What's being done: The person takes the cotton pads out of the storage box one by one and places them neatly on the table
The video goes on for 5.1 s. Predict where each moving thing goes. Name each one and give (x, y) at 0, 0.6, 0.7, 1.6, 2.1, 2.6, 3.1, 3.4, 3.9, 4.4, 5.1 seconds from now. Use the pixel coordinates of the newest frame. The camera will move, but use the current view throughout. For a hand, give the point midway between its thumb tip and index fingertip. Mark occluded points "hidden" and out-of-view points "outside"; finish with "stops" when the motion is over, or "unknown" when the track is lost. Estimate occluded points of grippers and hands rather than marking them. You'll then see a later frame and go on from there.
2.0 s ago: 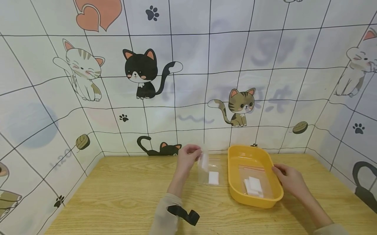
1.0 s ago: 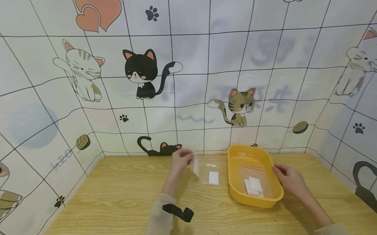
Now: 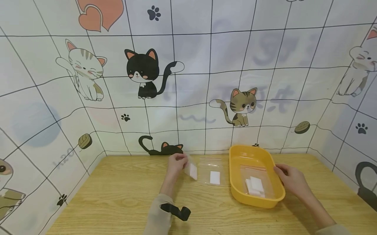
left hand: (189, 158) (185, 161) (184, 161) (184, 166) (184, 168) (182, 167) (184, 160) (185, 156) (192, 151) (201, 152) (212, 151)

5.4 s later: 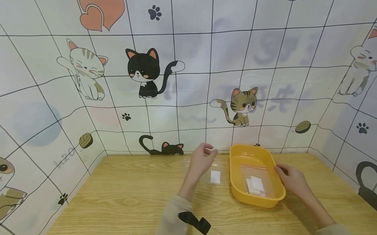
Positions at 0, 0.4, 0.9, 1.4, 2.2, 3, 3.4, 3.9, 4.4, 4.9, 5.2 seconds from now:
left hand: (218, 150) (224, 153) (233, 157) (240, 162) (249, 168) (255, 171) (255, 172) (255, 173) (254, 174) (253, 179) (253, 180)

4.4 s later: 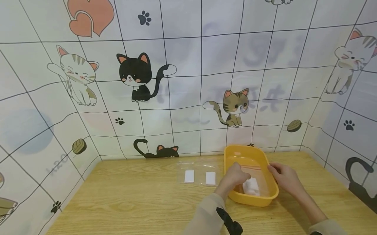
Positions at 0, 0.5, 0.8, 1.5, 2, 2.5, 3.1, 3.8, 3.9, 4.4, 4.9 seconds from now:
clear zip bag with white cotton pad: (252, 182) (253, 182) (253, 181) (254, 179) (254, 176) (253, 172) (250, 170) (245, 167) (245, 167) (240, 165) (233, 163)
left hand: (248, 174) (247, 179) (246, 179) (250, 176) (250, 171) (250, 165) (246, 164) (240, 161) (239, 161) (235, 160) (229, 158)

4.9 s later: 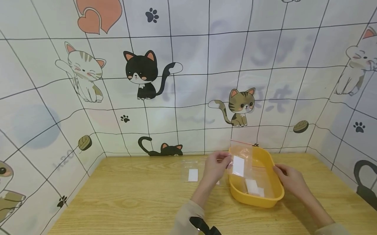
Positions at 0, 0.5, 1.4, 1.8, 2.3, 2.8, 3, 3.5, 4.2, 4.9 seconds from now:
clear zip bag with white cotton pad: (239, 163) (230, 160) (215, 159) (211, 160) (204, 161) (198, 161) (194, 161) (187, 162) (175, 163) (170, 165)
left hand: (234, 158) (225, 155) (210, 155) (207, 155) (200, 157) (194, 157) (190, 157) (182, 158) (172, 159) (166, 162)

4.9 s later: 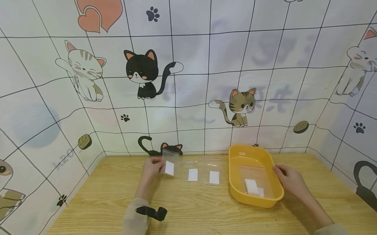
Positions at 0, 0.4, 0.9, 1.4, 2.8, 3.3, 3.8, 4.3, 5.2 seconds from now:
clear zip bag with white cotton pad: (170, 165) (170, 168) (170, 170) (170, 171) stops
left hand: (166, 162) (165, 164) (164, 168) (163, 169) (163, 166) (165, 163) (170, 160) (176, 157) (187, 156)

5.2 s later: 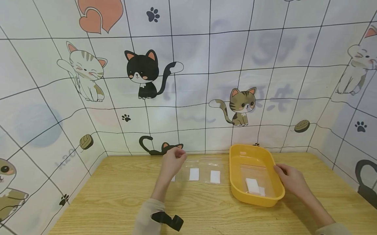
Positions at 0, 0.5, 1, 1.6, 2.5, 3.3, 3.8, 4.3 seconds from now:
left hand: (188, 155) (198, 155) (207, 157) (214, 159) (228, 162) (243, 167) (250, 168) (252, 169)

